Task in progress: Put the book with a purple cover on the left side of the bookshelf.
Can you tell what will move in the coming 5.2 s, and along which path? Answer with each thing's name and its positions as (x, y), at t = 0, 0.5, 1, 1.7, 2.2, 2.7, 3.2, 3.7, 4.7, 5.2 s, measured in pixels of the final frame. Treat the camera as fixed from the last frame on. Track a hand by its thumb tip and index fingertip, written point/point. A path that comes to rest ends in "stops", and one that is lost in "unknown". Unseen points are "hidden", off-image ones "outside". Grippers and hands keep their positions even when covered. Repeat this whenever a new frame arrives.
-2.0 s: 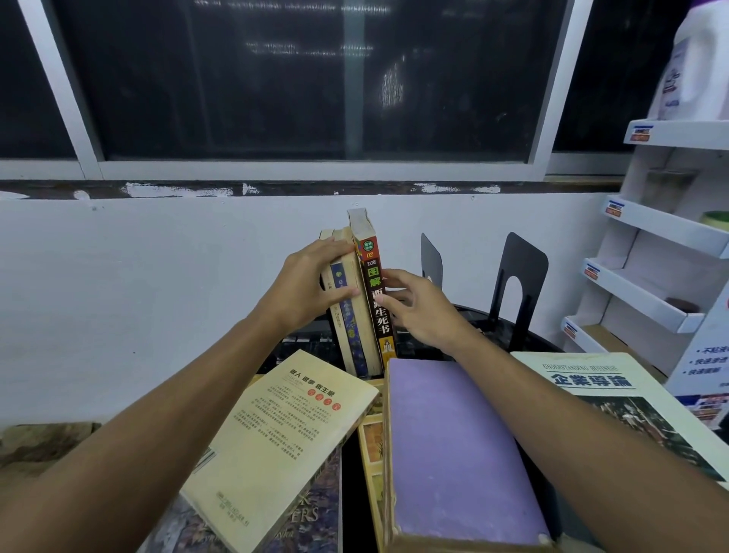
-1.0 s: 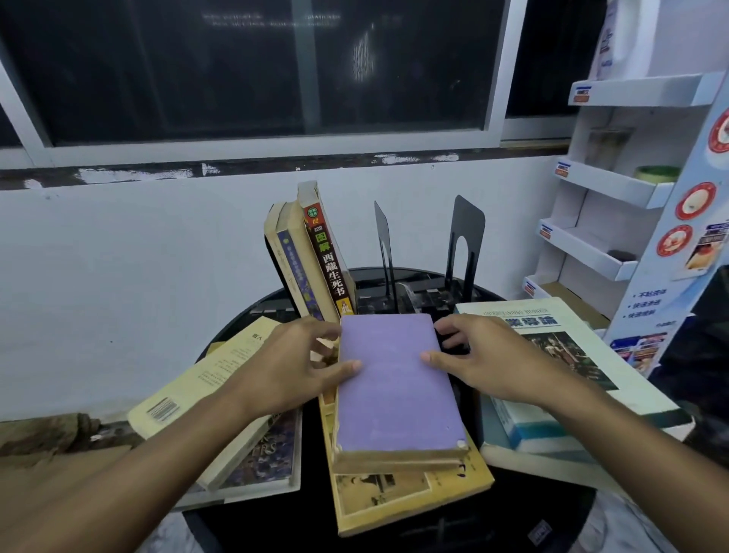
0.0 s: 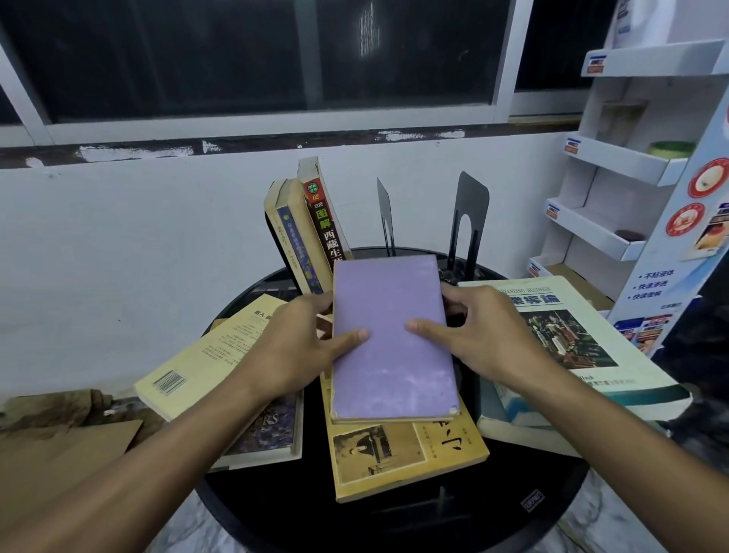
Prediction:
thick purple book with blue spine: (391, 339) (389, 286) (393, 287) (398, 273) (387, 256) (369, 230) (353, 218) (355, 236) (351, 248) (352, 250)
left hand: (364, 325)/(358, 296) (365, 296)/(339, 232) (365, 297)/(343, 232) (340, 253)/(322, 196) (334, 221)/(318, 166) (309, 214)/(303, 172) stops
right hand: (411, 319)/(413, 288) (419, 293)/(450, 235) (417, 275)/(431, 236) (397, 251)/(438, 236) (380, 227)/(423, 217) (360, 203)/(403, 196) (342, 201)/(379, 199) (339, 224)/(374, 226) (356, 257)/(363, 232) (358, 257)/(367, 235)

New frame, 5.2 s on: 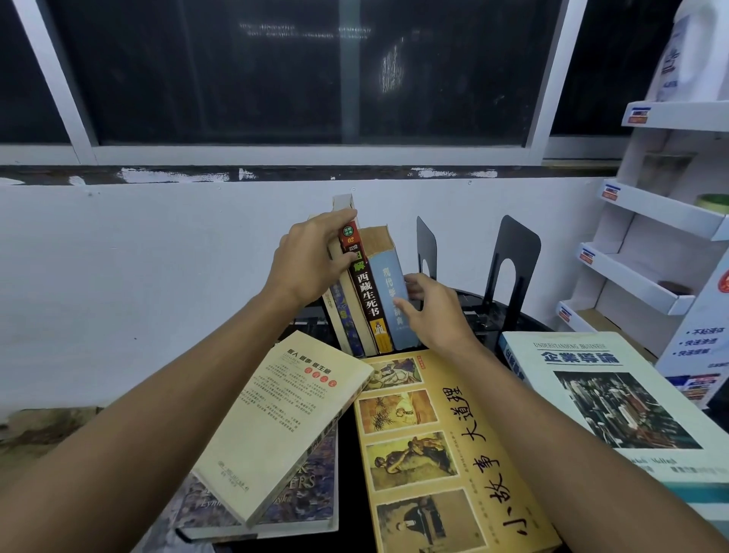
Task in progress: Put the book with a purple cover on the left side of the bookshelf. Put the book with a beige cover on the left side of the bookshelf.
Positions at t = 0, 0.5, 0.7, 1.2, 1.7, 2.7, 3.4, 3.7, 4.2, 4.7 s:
beige paperback book: (279, 422) (279, 422) (279, 422) (272, 416) (295, 412) (303, 407) (304, 350) (305, 350) (366, 341) (458, 316)
left hand: (353, 252)/(351, 209) (304, 293)/(304, 264) (286, 346)/(279, 315) (271, 389)/(265, 367) (266, 406)/(248, 405) (275, 382)/(280, 354) (259, 332)/(236, 256) (259, 335)/(234, 252) (313, 305)/(300, 241) (402, 291)/(398, 238)
right hand: (398, 298)/(407, 275) (382, 320)/(395, 308) (360, 356)/(377, 350) (330, 402)/(358, 405) (325, 378)/(337, 366) (324, 364)/(343, 354) (337, 324)/(357, 268) (343, 324)/(343, 290) (399, 312)/(409, 284) (473, 282)/(494, 270)

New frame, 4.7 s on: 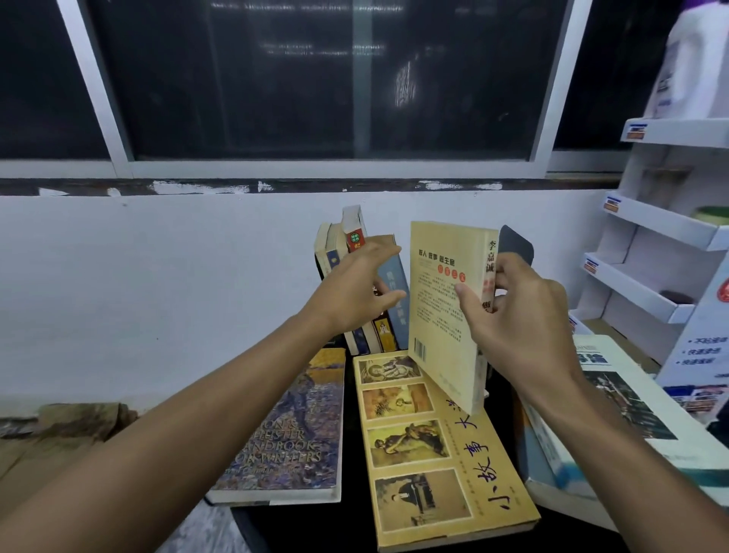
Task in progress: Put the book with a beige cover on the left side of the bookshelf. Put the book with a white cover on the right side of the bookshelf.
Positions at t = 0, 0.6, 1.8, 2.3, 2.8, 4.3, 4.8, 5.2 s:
beige paperback book: (450, 312) (443, 289) (413, 262) (411, 274) (410, 278) (416, 278) stops
white business textbook with city photo: (621, 408) (621, 408) (621, 408) (621, 408) (621, 408) (621, 408) (604, 411) (608, 413)
left hand: (403, 292)/(400, 244) (397, 292)/(393, 245) (386, 282)/(390, 249) (388, 280)/(390, 250) (386, 280)/(388, 250) (422, 286)/(411, 250) (515, 353)/(495, 332) (552, 372)/(525, 360)
right hand: (463, 281)/(482, 272) (452, 260)/(468, 249) (413, 259)/(430, 253) (410, 274)/(422, 268) (409, 276)/(411, 266) (439, 299)/(440, 269) (572, 351)/(572, 324) (625, 381)/(643, 378)

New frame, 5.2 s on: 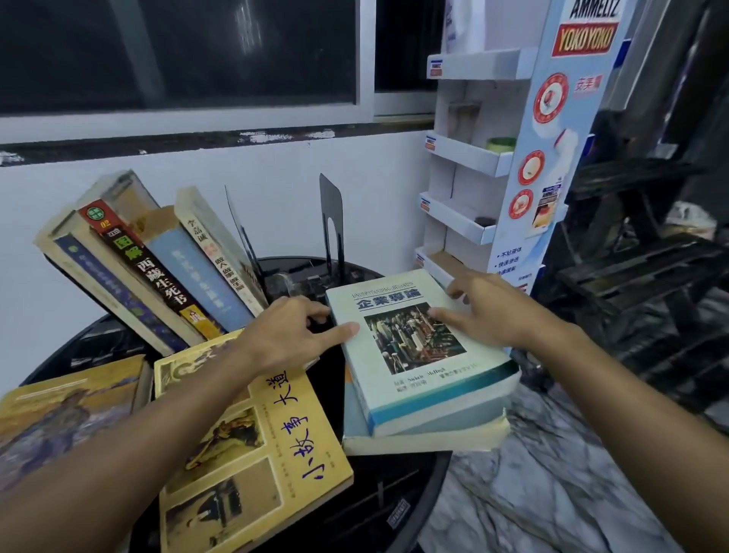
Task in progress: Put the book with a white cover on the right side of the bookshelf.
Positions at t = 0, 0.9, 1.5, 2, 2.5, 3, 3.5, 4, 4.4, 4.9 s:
white business textbook with city photo: (417, 345) (408, 348) (410, 344) (398, 282) (386, 266) (375, 279) (380, 280) (393, 278) (370, 268) (280, 241)
left hand: (360, 322)/(348, 314) (355, 315)/(354, 312) (359, 312)/(349, 304) (340, 260)/(326, 208) (334, 264)/(322, 209) (357, 320)/(354, 239) (418, 327)/(376, 237) (421, 333)/(383, 240) (336, 298)/(312, 228) (219, 254)/(189, 186)
right hand: (428, 311)/(446, 303) (427, 296)/(436, 284) (424, 294)/(425, 278) (441, 233)/(448, 190) (428, 227)/(462, 178) (372, 256)/(390, 201) (376, 242)/(399, 216) (399, 231)/(411, 223) (377, 213)/(398, 215) (281, 185)/(304, 186)

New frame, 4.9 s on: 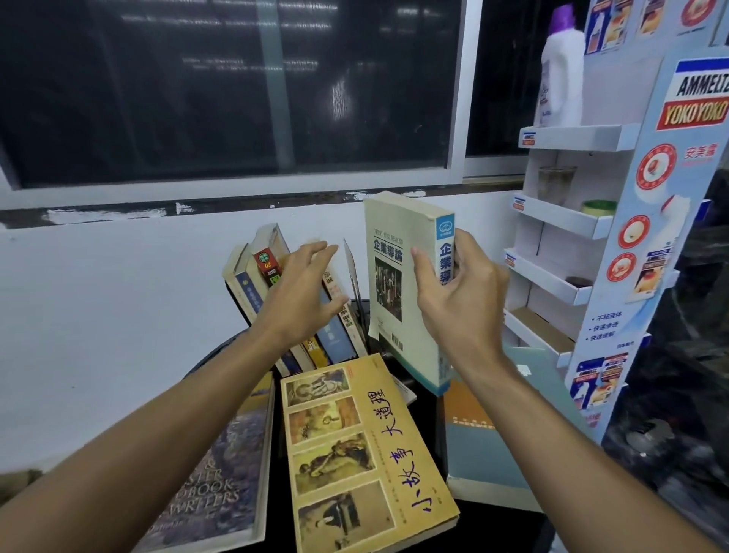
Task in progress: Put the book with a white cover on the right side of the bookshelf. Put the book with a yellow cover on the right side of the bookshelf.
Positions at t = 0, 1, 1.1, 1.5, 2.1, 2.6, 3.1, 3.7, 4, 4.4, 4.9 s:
white business textbook with city photo: (409, 290) (363, 270) (358, 273) (347, 273) (349, 278) (356, 277) (348, 278) (347, 280) (345, 282) (340, 294) (340, 294)
left hand: (347, 295)/(331, 240) (335, 294)/(324, 251) (335, 294)/(324, 252) (333, 294)/(323, 257) (333, 294)/(321, 252) (332, 294)/(322, 256) (333, 295)/(323, 262) (334, 295)/(321, 249) (330, 299)/(317, 259) (322, 368)/(306, 320) (309, 414)/(293, 405)
right hand: (420, 247)/(435, 248) (379, 251)/(391, 247) (376, 251)/(387, 248) (367, 255)/(377, 252) (366, 289)/(376, 271) (376, 291)/(380, 291) (367, 290)/(369, 289) (361, 292)/(368, 283) (363, 296)/(375, 275) (370, 338)/(377, 307) (380, 400)/(400, 393)

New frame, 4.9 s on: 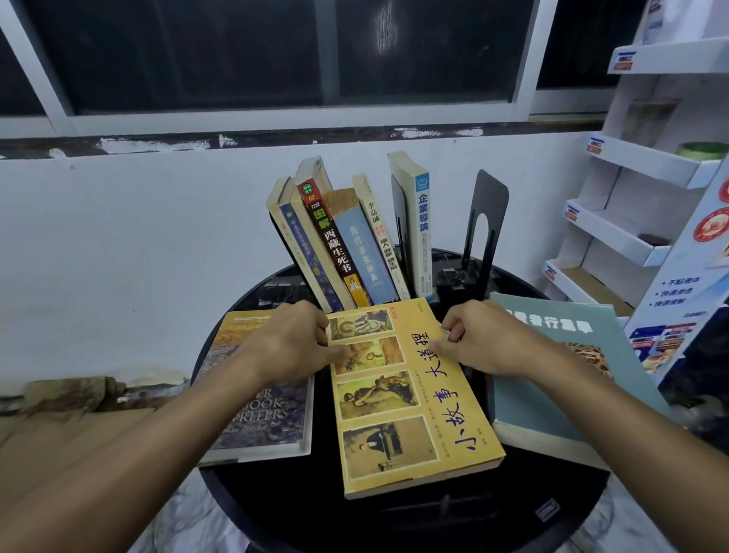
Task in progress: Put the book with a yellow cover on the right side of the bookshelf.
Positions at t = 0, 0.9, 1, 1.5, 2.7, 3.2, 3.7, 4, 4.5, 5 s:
yellow book with four pictures: (404, 393) (408, 366) (402, 338) (391, 269) (400, 280) (407, 278) (425, 272) (465, 260) (482, 248) (462, 227)
left hand: (354, 348)/(337, 339) (353, 339)/(342, 323) (350, 321)/(344, 293) (342, 277)/(335, 227) (394, 340)/(389, 261) (431, 336)/(396, 252) (433, 314)/(406, 239) (420, 240)/(404, 177) (424, 210)/(418, 152) (426, 207)/(416, 157)
right hand: (425, 342)/(445, 338) (427, 324)/(439, 317) (428, 306)/(440, 293) (433, 270)/(454, 238) (376, 277)/(402, 217) (416, 248)/(423, 235) (449, 230)/(454, 223) (487, 208)/(489, 187) (501, 196)/(505, 187) (476, 186)/(481, 179)

